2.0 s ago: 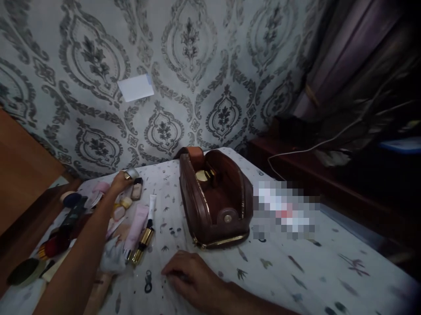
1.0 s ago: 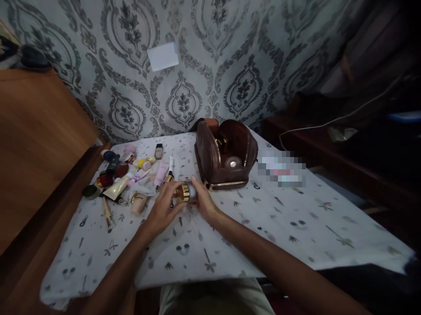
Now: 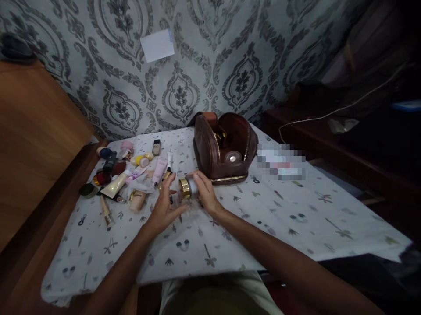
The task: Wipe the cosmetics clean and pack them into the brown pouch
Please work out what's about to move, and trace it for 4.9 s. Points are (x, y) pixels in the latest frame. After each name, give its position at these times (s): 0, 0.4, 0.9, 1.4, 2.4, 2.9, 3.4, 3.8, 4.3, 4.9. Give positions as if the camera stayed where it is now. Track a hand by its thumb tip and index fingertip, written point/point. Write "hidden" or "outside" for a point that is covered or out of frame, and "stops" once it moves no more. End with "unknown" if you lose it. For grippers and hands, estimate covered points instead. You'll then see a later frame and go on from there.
frosted jar with gold lid: (188, 187) (184, 189) (181, 192) (183, 184) (184, 181) (189, 181) (183, 186) (190, 182) (185, 191) (189, 188)
white wipe: (141, 186) (141, 186) (141, 186) (144, 187) (164, 179) (180, 181) (169, 179) (182, 184) (169, 183) (180, 183)
left hand: (187, 203)/(175, 174) (185, 198)/(179, 180) (176, 195)/(173, 180) (142, 184)/(137, 179) (169, 181)/(166, 169) (182, 184)/(176, 170) (165, 177)/(167, 171) (191, 191)/(179, 170) (175, 179)/(180, 175) (180, 184)/(181, 172)
right hand: (194, 174)/(190, 182) (189, 176)/(186, 183) (182, 185)/(178, 184) (188, 176)/(181, 179) (190, 181)/(184, 176) (191, 174)/(181, 175) (190, 174)/(183, 176) (193, 170)/(183, 172) (187, 176)/(183, 177) (189, 176)/(187, 173)

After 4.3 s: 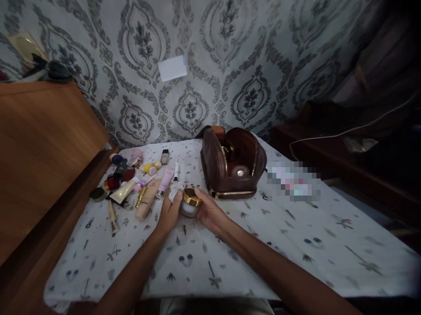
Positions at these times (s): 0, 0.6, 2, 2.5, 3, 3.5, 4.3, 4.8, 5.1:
frosted jar with gold lid: (190, 202) (194, 200) (194, 194) (186, 193) (189, 189) (195, 185) (194, 183) (195, 193) (189, 202)
white wipe: (175, 192) (186, 194) (183, 200) (175, 200) (178, 198) (191, 202) (189, 202) (183, 201) (172, 199)
left hand: (181, 189)/(186, 186) (186, 194)/(187, 183) (195, 210)/(187, 181) (192, 205)/(190, 187) (191, 201)/(187, 188) (182, 207)/(188, 193) (189, 201)/(190, 206) (181, 196)/(183, 196) (176, 188)/(176, 188)
right hand: (193, 188)/(189, 188) (195, 187)/(193, 184) (190, 195)/(188, 184) (193, 194)/(190, 185) (192, 194)/(193, 183) (201, 182)/(196, 184) (195, 190)/(199, 178) (187, 205)/(190, 185) (186, 221)/(183, 194)

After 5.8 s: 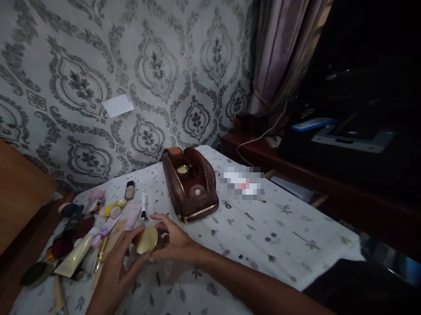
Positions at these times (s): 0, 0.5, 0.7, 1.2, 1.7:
frosted jar with gold lid: (149, 240) (146, 231) (152, 217) (190, 161) hidden
left hand: (143, 248)/(143, 229) (149, 235)/(146, 222) (149, 214)/(146, 204) (195, 159)/(184, 159) (190, 179)/(189, 177)
right hand: (147, 267)/(147, 217) (147, 257)/(150, 215) (155, 258)/(152, 227) (171, 268)/(167, 259) (170, 265)/(166, 262)

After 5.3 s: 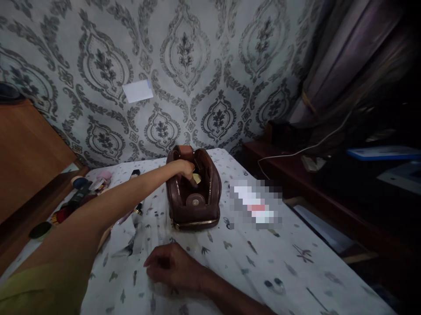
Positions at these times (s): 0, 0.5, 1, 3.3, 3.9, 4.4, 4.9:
right hand: (146, 276)/(143, 271) (147, 275)/(143, 273) (148, 273)/(143, 270) (125, 234)/(134, 232) (125, 235)/(133, 233) (129, 232)/(134, 234) (128, 232)/(132, 233)

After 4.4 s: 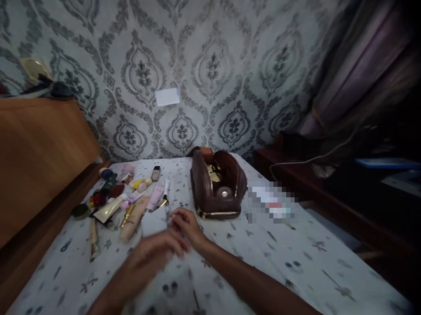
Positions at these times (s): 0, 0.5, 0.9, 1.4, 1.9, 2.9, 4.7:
white wipe: (154, 222) (154, 222) (154, 222) (154, 222) (154, 222) (154, 222) (189, 215)
cream tube with white cap: (109, 209) (109, 209) (109, 209) (109, 209) (109, 209) (116, 203) (183, 244)
left hand: (170, 253)/(184, 256) (114, 209)/(111, 203) (113, 210)/(109, 203) (110, 209)/(106, 204) (148, 201)/(147, 200) (114, 210)/(112, 204) (183, 218)/(188, 213)

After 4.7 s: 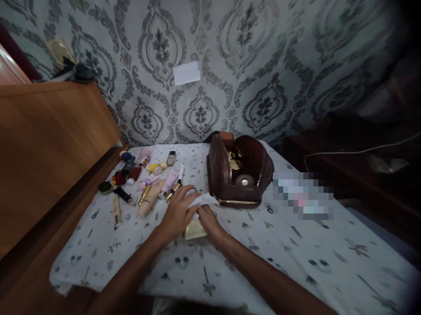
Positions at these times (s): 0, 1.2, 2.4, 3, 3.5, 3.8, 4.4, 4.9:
white wipe: (203, 200) (189, 209) (187, 205) (190, 207) (194, 210) stops
cream tube with white cap: (195, 227) (206, 199) (304, 103) (242, 132) (238, 140) stops
left hand: (196, 202)/(201, 198) (199, 205)/(200, 204) (196, 206)/(185, 215) (199, 208)/(191, 217) (201, 212)/(198, 213) (202, 215)/(200, 218) (202, 217)/(200, 220) (202, 218)/(199, 223)
right hand: (191, 199)/(187, 202) (206, 190)/(200, 188) (284, 113)/(289, 100) (237, 134)/(234, 126) (232, 140)/(228, 135) (231, 140)/(227, 136) (236, 132)/(232, 126) (236, 138)/(227, 135)

